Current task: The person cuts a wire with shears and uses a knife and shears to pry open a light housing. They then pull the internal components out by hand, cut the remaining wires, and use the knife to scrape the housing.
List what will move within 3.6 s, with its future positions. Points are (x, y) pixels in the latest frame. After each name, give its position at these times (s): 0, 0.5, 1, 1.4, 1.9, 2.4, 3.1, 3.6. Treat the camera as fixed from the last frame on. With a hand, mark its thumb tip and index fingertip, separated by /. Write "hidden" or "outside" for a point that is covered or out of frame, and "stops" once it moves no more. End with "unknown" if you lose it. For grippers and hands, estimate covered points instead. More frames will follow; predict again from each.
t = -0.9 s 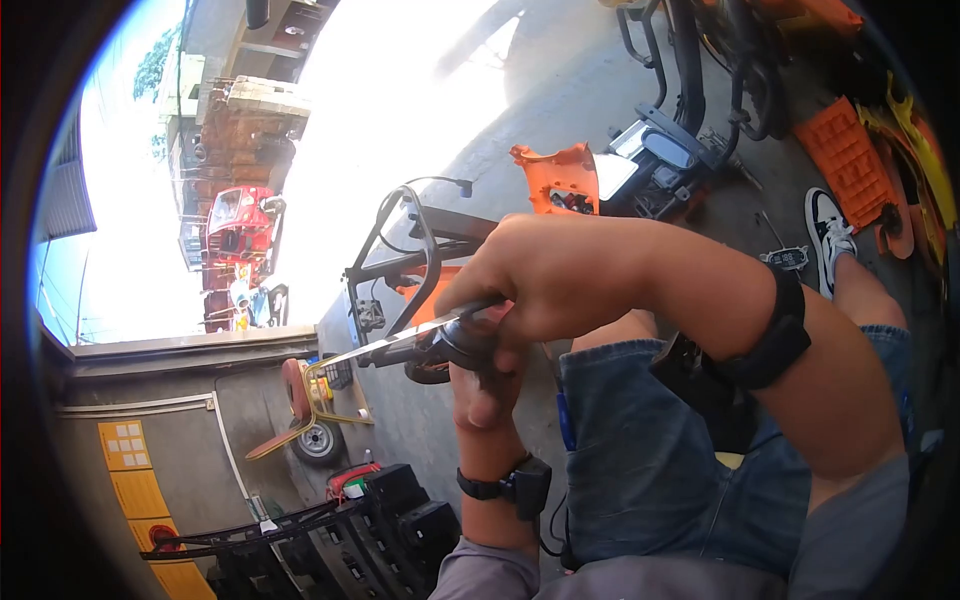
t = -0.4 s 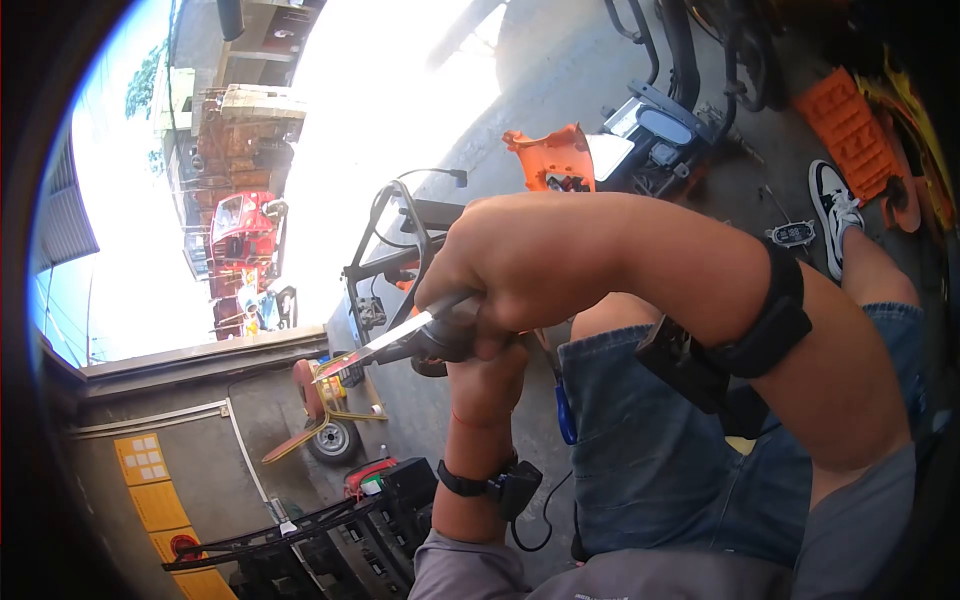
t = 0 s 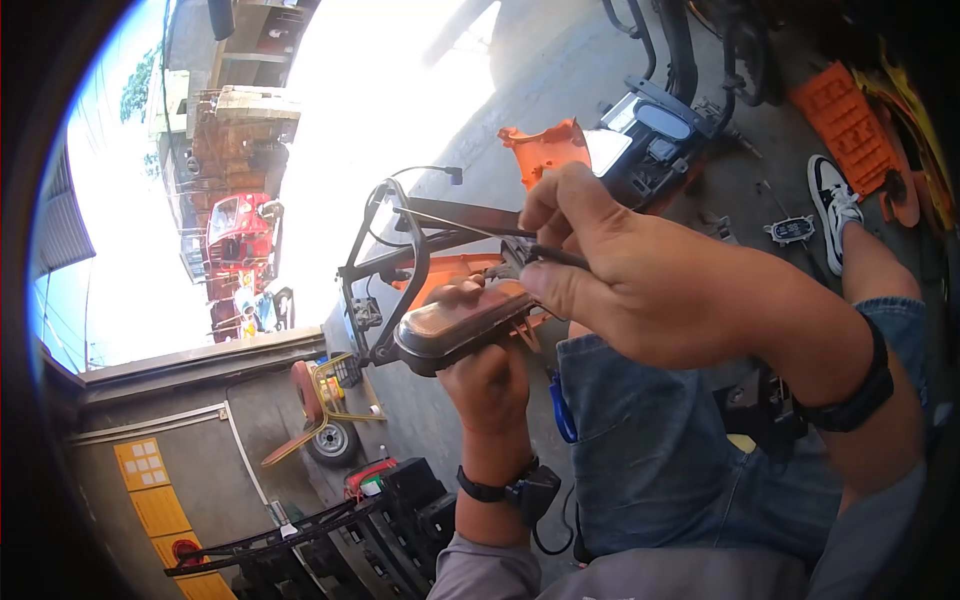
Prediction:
black-handled knife: (507, 240) (593, 345) (571, 362) (575, 377) (570, 392) hidden hidden (789, 204)
oval light housing: (465, 322) (471, 323) (473, 324) (481, 323) (492, 321) (474, 321) (502, 321) (485, 304)
left hand: (506, 328)/(482, 307) (524, 332)/(522, 306) (530, 331)/(515, 309) (535, 326)/(512, 299) (535, 333)/(505, 288) (518, 309)/(508, 277) (574, 308)/(527, 271) (525, 324)/(529, 312)
right hand: (545, 272)/(537, 245) (636, 364)/(629, 345) (631, 402)/(622, 382) (646, 421)/(642, 404) (651, 432)/(650, 415) (649, 463)/(642, 393) (684, 482)/(715, 395) (883, 241)/(887, 202)

